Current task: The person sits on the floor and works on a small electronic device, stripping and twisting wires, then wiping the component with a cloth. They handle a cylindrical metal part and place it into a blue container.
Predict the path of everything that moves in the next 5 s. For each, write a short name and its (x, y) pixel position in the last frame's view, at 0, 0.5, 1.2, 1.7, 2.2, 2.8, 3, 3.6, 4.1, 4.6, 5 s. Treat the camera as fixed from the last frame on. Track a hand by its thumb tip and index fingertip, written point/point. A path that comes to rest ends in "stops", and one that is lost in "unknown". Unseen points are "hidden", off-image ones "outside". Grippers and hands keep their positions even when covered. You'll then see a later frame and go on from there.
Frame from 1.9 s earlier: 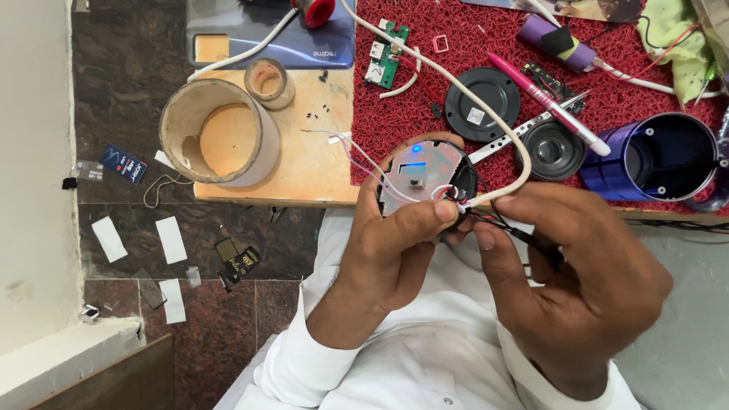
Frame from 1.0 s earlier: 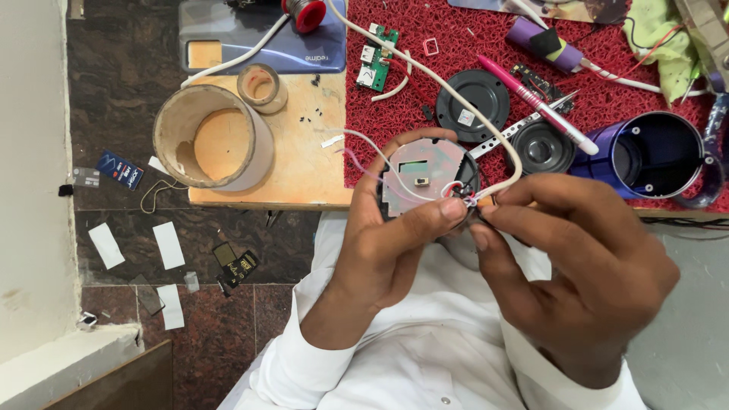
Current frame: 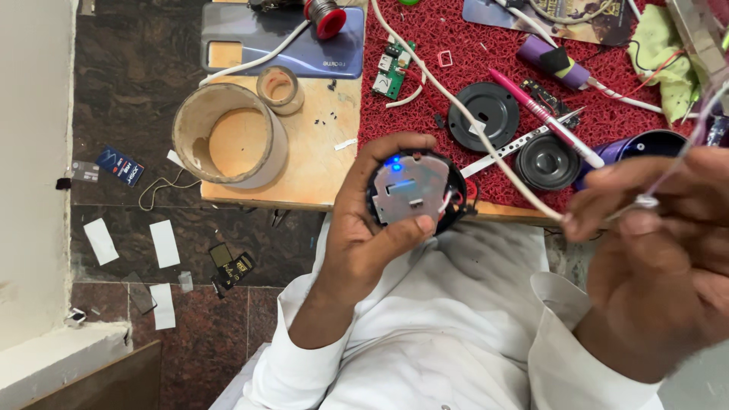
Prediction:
round black speaker base with circuit board: (416, 192) (405, 203) (410, 203) (422, 207) (421, 220) (445, 217) (450, 217) (455, 219) (448, 217) (464, 223) (456, 221)
white cable with thin stripped wires: (461, 108) (453, 109) (447, 92) (450, 90) (454, 89) (463, 92) (470, 95) (496, 104) (489, 106) (494, 107) (497, 106)
left hand: (427, 222)/(416, 150) (424, 227)/(400, 164) (435, 222)/(396, 163) (450, 223)/(400, 176) (452, 222)/(405, 190) (467, 219)/(433, 201) (472, 219)/(444, 203) (474, 222)/(452, 191) (477, 228)/(441, 190) (484, 216)/(464, 198) (480, 222)/(455, 187)
right hand: (637, 214)/(684, 168) (622, 215)/(631, 197) (509, 204)/(532, 196) (495, 198)/(520, 202) (483, 208)/(501, 199) (481, 209)/(500, 204) (490, 209)/(512, 208) (499, 214)/(516, 207) (501, 218)/(522, 220) (500, 215)/(519, 219) (503, 211)/(518, 208)

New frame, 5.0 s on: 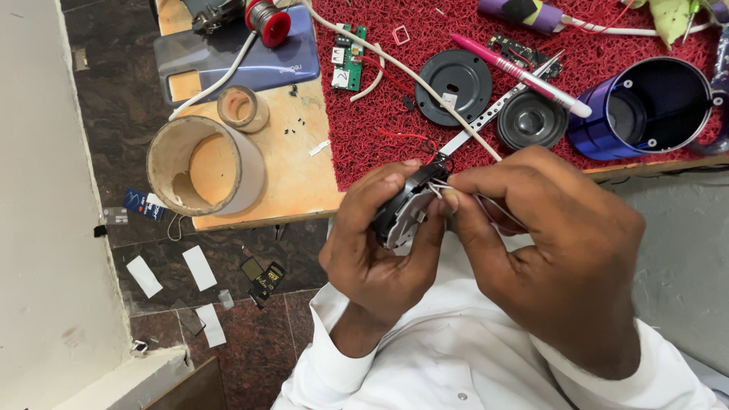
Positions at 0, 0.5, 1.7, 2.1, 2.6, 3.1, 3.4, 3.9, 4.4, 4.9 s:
round black speaker base with circuit board: (409, 207) (415, 209) (423, 221) (424, 222) (430, 221) (443, 231) (448, 235) (451, 229) (457, 230) (458, 233)
white cable with thin stripped wires: (415, 76) (421, 81) (421, 87) (417, 97) stops
left hand: (440, 202)/(395, 173) (447, 209)/(401, 178) (455, 221)/(415, 194) (454, 217)/(420, 196) (464, 227)/(435, 196) (482, 239)/(458, 207) (488, 250)/(470, 205) (484, 244)/(464, 195) (464, 248)/(458, 188) (467, 249)/(460, 195)
right hand: (450, 189)/(463, 183) (454, 202)/(471, 201) (464, 223)/(479, 216) (469, 221)/(485, 220) (473, 220)/(485, 206) (493, 218)/(512, 208) (497, 230)/(513, 204) (505, 214)/(515, 185) (503, 210)/(519, 180) (506, 215)/(524, 182)

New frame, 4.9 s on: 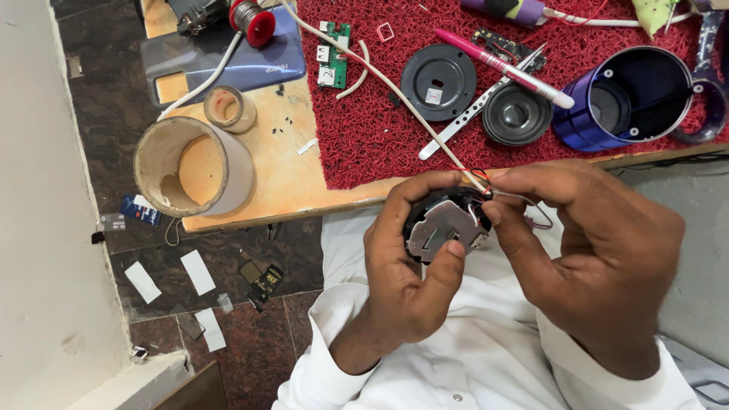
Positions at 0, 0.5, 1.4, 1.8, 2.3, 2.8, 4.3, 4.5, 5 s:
round black speaker base with circuit board: (447, 225) (444, 212) (458, 209) (455, 210) (452, 217) (449, 221) (434, 209) (435, 217) (444, 225)
white cable with thin stripped wires: (399, 92) (398, 93) (398, 92) (396, 90) (401, 92) (399, 92) (400, 100) (436, 111) (443, 103)
left hand: (455, 242)/(447, 188) (456, 231)/(452, 179) (467, 222)/(456, 173) (469, 221)/(451, 172) (470, 230)/(450, 179) (464, 238)/(448, 185) (440, 223)/(426, 169) (438, 229)/(436, 180) (451, 241)/(445, 191)
right hand: (493, 206)/(508, 172) (517, 199)/(526, 178) (496, 186)/(510, 181) (486, 192)/(504, 190) (485, 191)/(511, 188) (485, 189)/(519, 194) (511, 213)/(524, 192) (506, 212)/(511, 196) (506, 239)/(503, 216)

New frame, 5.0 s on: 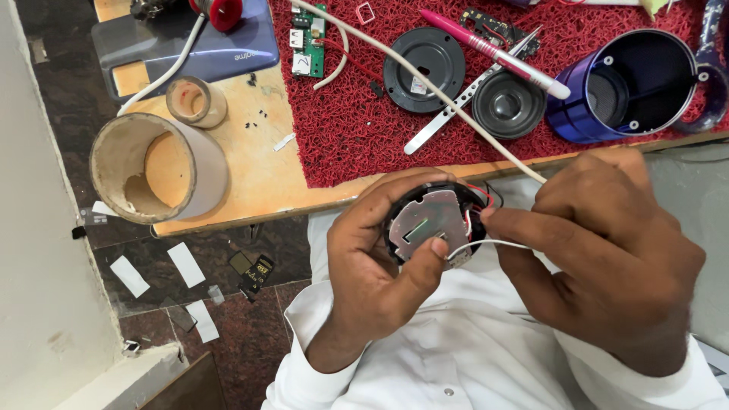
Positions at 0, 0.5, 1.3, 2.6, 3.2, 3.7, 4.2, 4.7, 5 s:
round black speaker base with circuit board: (434, 223) (431, 225) (442, 243) (452, 263) (434, 252) (441, 254) stops
white cable with thin stripped wires: (433, 88) (431, 90) (445, 86) (451, 86) (436, 97) (422, 96) (420, 93) (409, 90) (408, 87)
left hand: (441, 241)/(436, 186) (434, 238)/(430, 175) (443, 263)/(450, 199) (461, 285)/(452, 221) (450, 273)/(440, 204) (454, 277)/(453, 218) (454, 280)/(452, 220) (453, 279)/(447, 224) (453, 286)/(451, 225)
right hand: (501, 238)/(499, 215) (538, 231)/(519, 216) (554, 254)/(540, 232) (541, 301)/(512, 279) (508, 292)/(499, 259) (506, 255)/(508, 245) (506, 246)/(521, 232) (507, 241)/(538, 243) (503, 246)/(531, 243)

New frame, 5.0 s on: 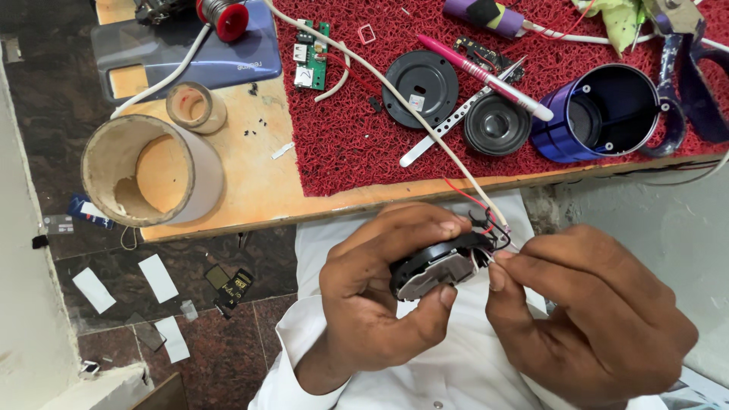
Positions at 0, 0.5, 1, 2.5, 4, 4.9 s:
round black speaker base with circuit board: (439, 266) (438, 252) (431, 253) (415, 245) (435, 243) (458, 253)
white cable with thin stripped wires: (408, 106) (396, 105) (390, 104) (384, 102) (373, 86) (404, 91)
left hand: (447, 292)/(447, 234) (460, 263)/(451, 220) (465, 259)/(453, 224) (450, 255)/(424, 227) (427, 224)/(378, 159) (427, 240)/(401, 185)
right hand: (493, 254)/(519, 251) (486, 245)/(504, 238) (487, 249)/(506, 238) (471, 265)/(495, 226) (467, 227)/(498, 216) (429, 303)/(487, 232)

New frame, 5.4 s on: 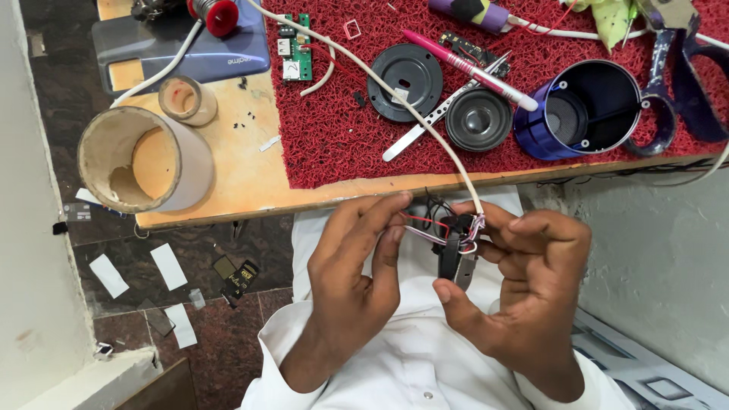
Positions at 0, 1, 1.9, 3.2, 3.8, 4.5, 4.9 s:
round black speaker base with circuit board: (458, 252) (462, 238) (292, 145) (294, 155) (314, 159) (322, 166) (320, 167)
white cable with thin stripped wires: (399, 99) (403, 79) (279, 39) (291, 25) (289, 36) (285, 38) (284, 41)
left hand: (395, 227)/(404, 192) (400, 245)/(397, 218) (250, 107)/(252, 78) (309, 164)/(291, 149) (308, 156)/(301, 132) (318, 168)/(315, 136) (314, 161)/(312, 134)
right hand: (437, 284)/(517, 225) (460, 264)/(517, 194) (340, 172)/(366, 77) (361, 189)/(365, 135) (363, 164)/(363, 154) (422, 126)/(428, 130) (394, 143)/(392, 95)

